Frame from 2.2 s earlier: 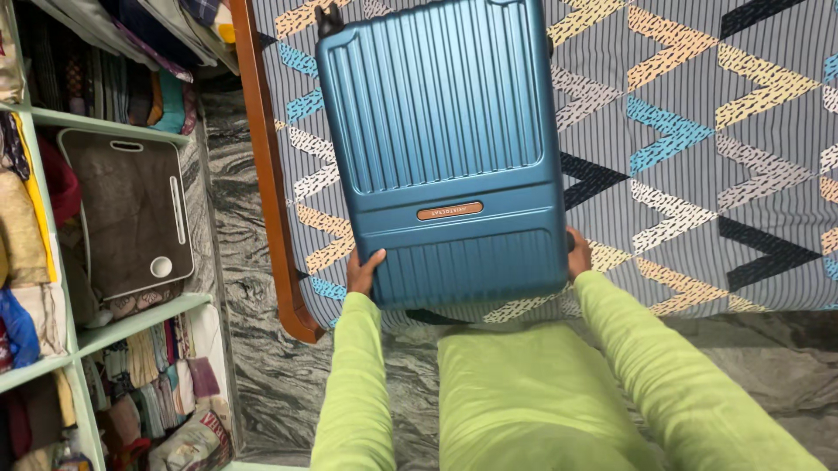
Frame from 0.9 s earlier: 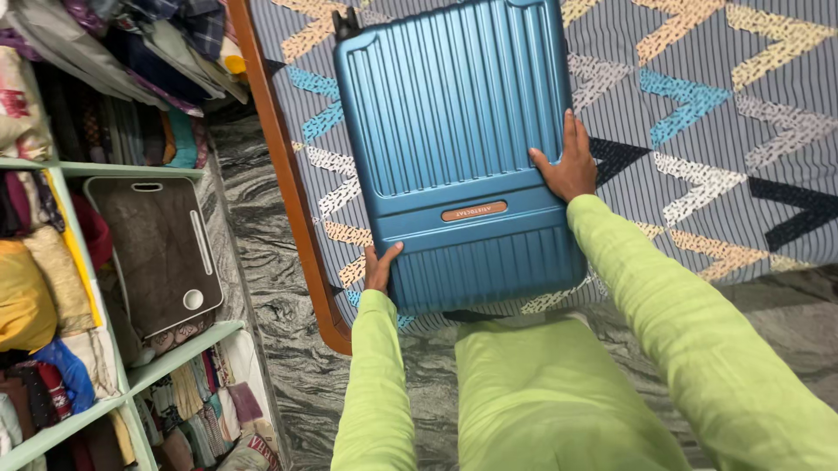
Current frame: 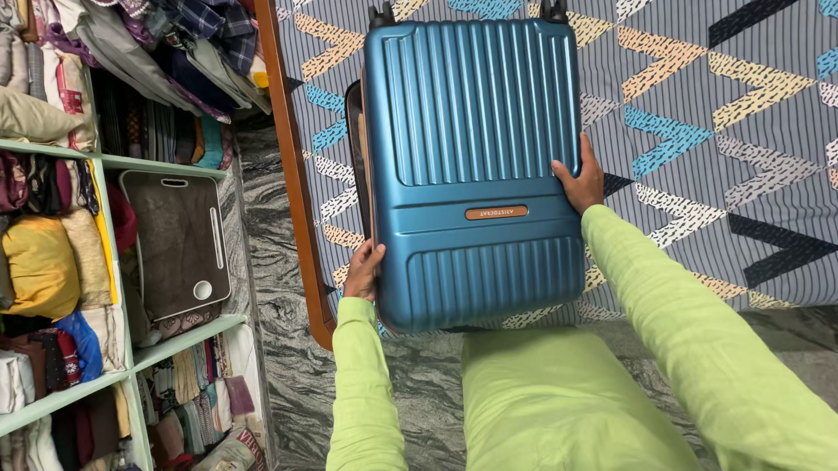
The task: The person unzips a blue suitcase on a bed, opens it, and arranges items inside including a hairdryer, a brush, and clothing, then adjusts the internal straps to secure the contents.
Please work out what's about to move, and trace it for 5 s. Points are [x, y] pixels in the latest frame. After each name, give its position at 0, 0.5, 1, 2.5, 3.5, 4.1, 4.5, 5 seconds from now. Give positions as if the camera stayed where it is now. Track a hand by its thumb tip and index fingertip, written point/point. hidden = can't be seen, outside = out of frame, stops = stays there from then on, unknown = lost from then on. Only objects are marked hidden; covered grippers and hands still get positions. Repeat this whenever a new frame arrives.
blue hard-shell suitcase: [471, 177] [486, 177] [558, 177] [541, 159] [542, 170] [543, 169] [549, 177] [552, 175]
black V-shaped strap with buckle: hidden hidden [502, 183] [484, 152] [439, 173] [438, 177] [443, 178] [448, 182]
black V-shaped strap with buckle: hidden hidden [505, 221] [482, 183] [442, 206] [441, 208] [448, 210] [452, 212]
round hairbrush with pink handle: hidden hidden [492, 275] [539, 212] [480, 245] [457, 254] [416, 266] [400, 263]
bright blue cloth: hidden [399, 257] [399, 257] [386, 252] [384, 264] [392, 261] [405, 262] [407, 262]
left hand: [382, 246]/[384, 236] [441, 262]/[421, 227] [640, 243]/[606, 209] [744, 207]/[725, 182] [583, 275]/[548, 273] [568, 298]/[552, 289] [455, 315]/[445, 320] [376, 300]/[369, 305]
right hand: [556, 165]/[585, 132] [589, 161]/[601, 138] [645, 168]/[631, 154] [729, 169]/[707, 171] [738, 226]/[733, 231] [721, 248]/[747, 256] [577, 278]/[601, 270] [550, 271]/[564, 277]

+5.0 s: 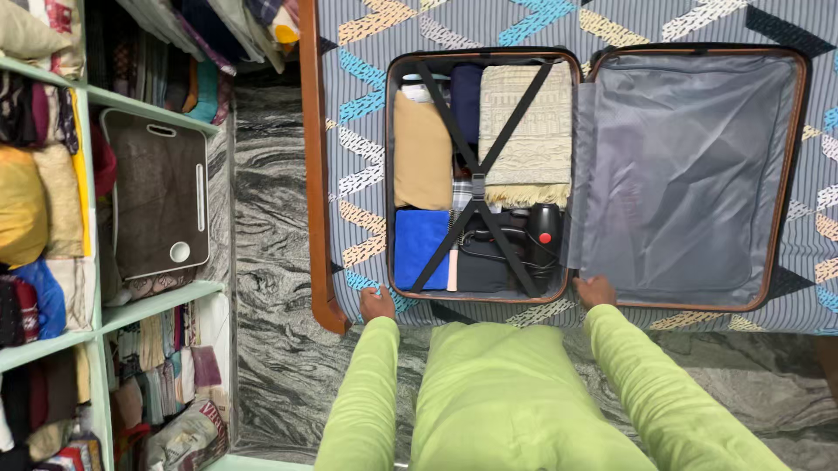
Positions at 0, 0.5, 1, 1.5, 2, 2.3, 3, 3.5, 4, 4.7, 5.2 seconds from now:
black V-shaped strap with buckle: [477, 203] [468, 200] [469, 206] [468, 211] [468, 216] [467, 219] [471, 211] [470, 213] [470, 214] [469, 223] [468, 224]
round hairbrush with pink handle: [453, 254] [440, 230] stops
left hand: [384, 284]/[376, 289] [465, 242]/[445, 221] [467, 194]/[451, 183] [460, 184]/[457, 180] [466, 189]/[474, 188] [467, 191]/[473, 189] [467, 200]/[468, 191] [466, 193]/[465, 196] stops
right hand: [571, 276]/[583, 285] [522, 231]/[535, 198] [522, 237]/[534, 202] stops

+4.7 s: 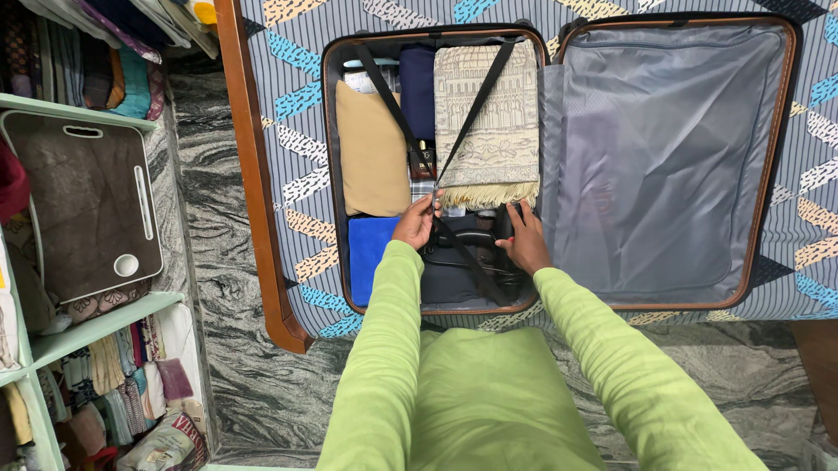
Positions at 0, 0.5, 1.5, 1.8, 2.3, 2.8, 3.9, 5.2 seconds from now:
black V-shaped strap with buckle: [436, 178] [436, 178] [436, 174] [427, 172] [413, 171] [409, 169] [406, 166] [399, 151]
left hand: [430, 197]/[439, 193] [431, 197]/[441, 194] [445, 208]/[443, 200] [447, 209]/[434, 203] [437, 202]/[429, 203] [439, 202]/[430, 201] [445, 205]/[438, 197] [444, 211]/[447, 206]
right hand: [498, 244]/[509, 205] [498, 244]/[509, 204] [451, 179]/[451, 189] [436, 173]/[442, 179] [437, 172]/[438, 180] [437, 183]/[437, 186] [439, 181]/[433, 180] [424, 166]/[435, 175]

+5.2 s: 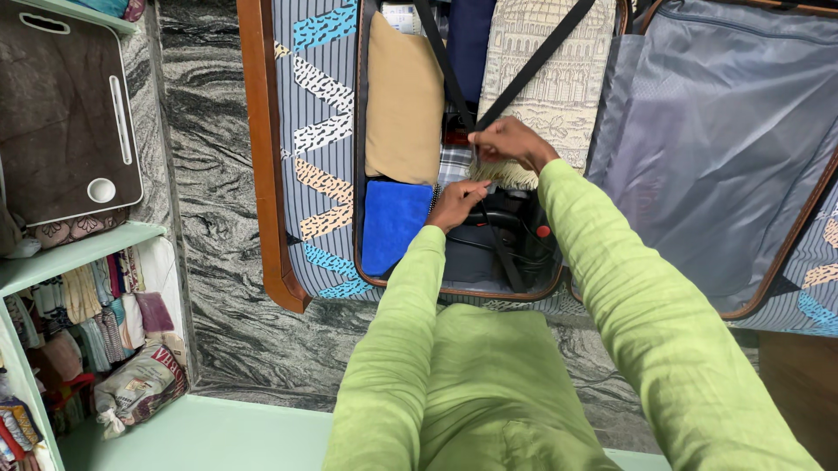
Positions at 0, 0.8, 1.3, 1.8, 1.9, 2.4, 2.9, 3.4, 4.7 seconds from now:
black V-shaped strap with buckle: [474, 128] [500, 112] [500, 122] [568, 28] outside stops
black V-shaped strap with buckle: [483, 209] [479, 314] [457, 327] [448, 307] [448, 307] [459, 310] stops
round hairbrush with pink handle: [436, 209] [436, 209] [436, 209] [436, 209] [436, 209] [436, 209] [436, 209] [444, 228] [494, 239]
bright blue cloth: [395, 226] [395, 226] [395, 226] [395, 226] [395, 226] [395, 226] [395, 226] [395, 226] [515, 254]
left hand: [485, 192]/[487, 185] [498, 338]/[503, 314] [457, 334]/[459, 329] [465, 339]/[470, 334] [467, 338]/[470, 331] [457, 321]/[450, 306] [455, 259]/[438, 222] [450, 247]/[431, 224] [483, 247]/[510, 271]
right hand: [473, 137]/[483, 150] [490, 117]/[495, 117] [503, 116]/[513, 103] unknown

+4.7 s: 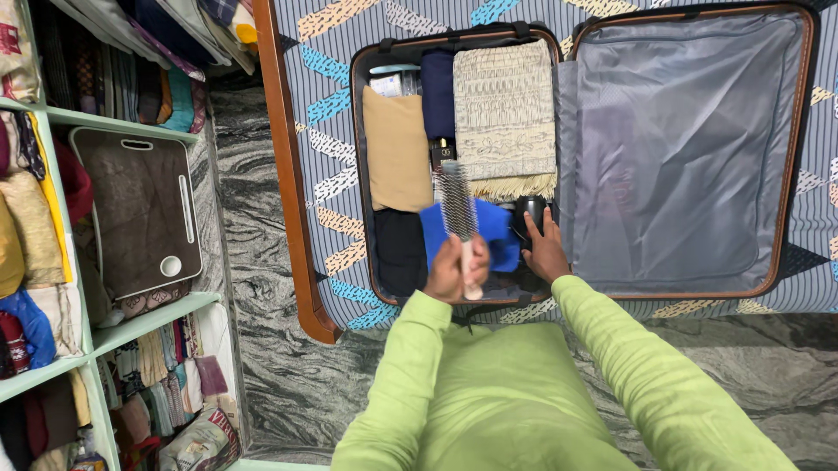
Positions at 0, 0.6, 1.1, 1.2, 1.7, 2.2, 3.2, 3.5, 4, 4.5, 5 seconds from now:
round hairbrush with pink handle: [461, 229] [425, 222] [409, 231] [401, 231] [436, 221] [458, 216] [415, 225] [427, 230] [446, 212] [457, 218] [412, 230]
bright blue cloth: [474, 233] [478, 237] [478, 228] [472, 232] [500, 215] [496, 239] [497, 259] [519, 267] [533, 274] [535, 269] [531, 247]
left hand: [448, 231]/[474, 249] [440, 228]/[441, 231] [422, 234]/[423, 239] [417, 233]/[418, 238] [455, 232]/[450, 225] [486, 249]/[471, 231] [437, 267]/[416, 248] [414, 229]/[445, 237] [437, 217]/[466, 202] [430, 217]/[476, 225] [423, 245]/[410, 232]
right hand: [525, 254]/[527, 214] [500, 234]/[516, 204] [473, 246]/[467, 238] [479, 223]/[474, 220] [541, 235]/[527, 233] [521, 250]/[507, 234] [568, 271]/[538, 247] [558, 276]/[533, 264] [559, 266]/[540, 246] [556, 266]/[537, 240] [558, 249]/[546, 223]

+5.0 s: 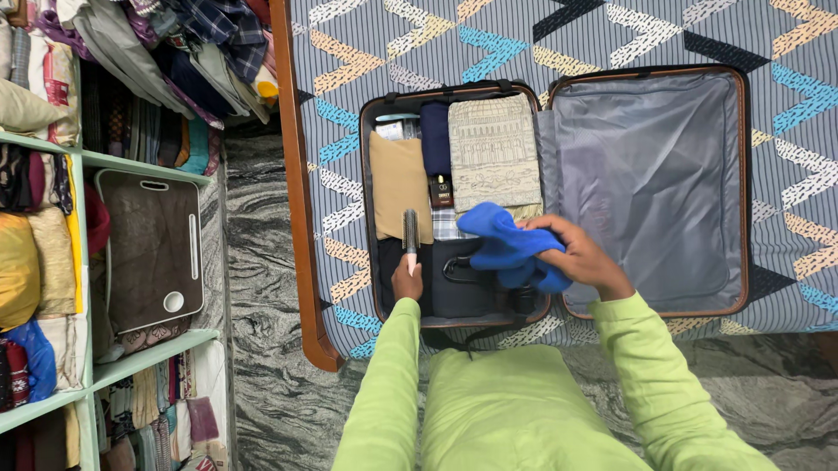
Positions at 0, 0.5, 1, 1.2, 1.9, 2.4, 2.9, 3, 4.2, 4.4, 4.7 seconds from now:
round hairbrush with pink handle: [411, 246] [451, 273] stops
bright blue cloth: [513, 247] [546, 234] [547, 187] [556, 217] [535, 219] [519, 215] [534, 210] [532, 207] [525, 250] [533, 261] [567, 260]
left hand: [421, 261]/[409, 251] [471, 209]/[465, 190] [416, 217]/[415, 201] [407, 239]/[409, 222] [395, 247]/[384, 242] [382, 223]/[377, 213] [368, 212]/[360, 208] [376, 200]/[365, 198] [465, 267]/[462, 245] [477, 274]/[467, 256] [463, 220]/[478, 207]
right hand: [538, 252]/[526, 230] [593, 235]/[581, 203] [668, 180]/[676, 172] [666, 209]/[681, 206] [657, 208]/[662, 195] [660, 180]/[674, 175] [682, 193]/[683, 179] [662, 185]/[662, 170] [581, 260]/[592, 234] [599, 264]/[598, 216] [587, 251]/[565, 235]

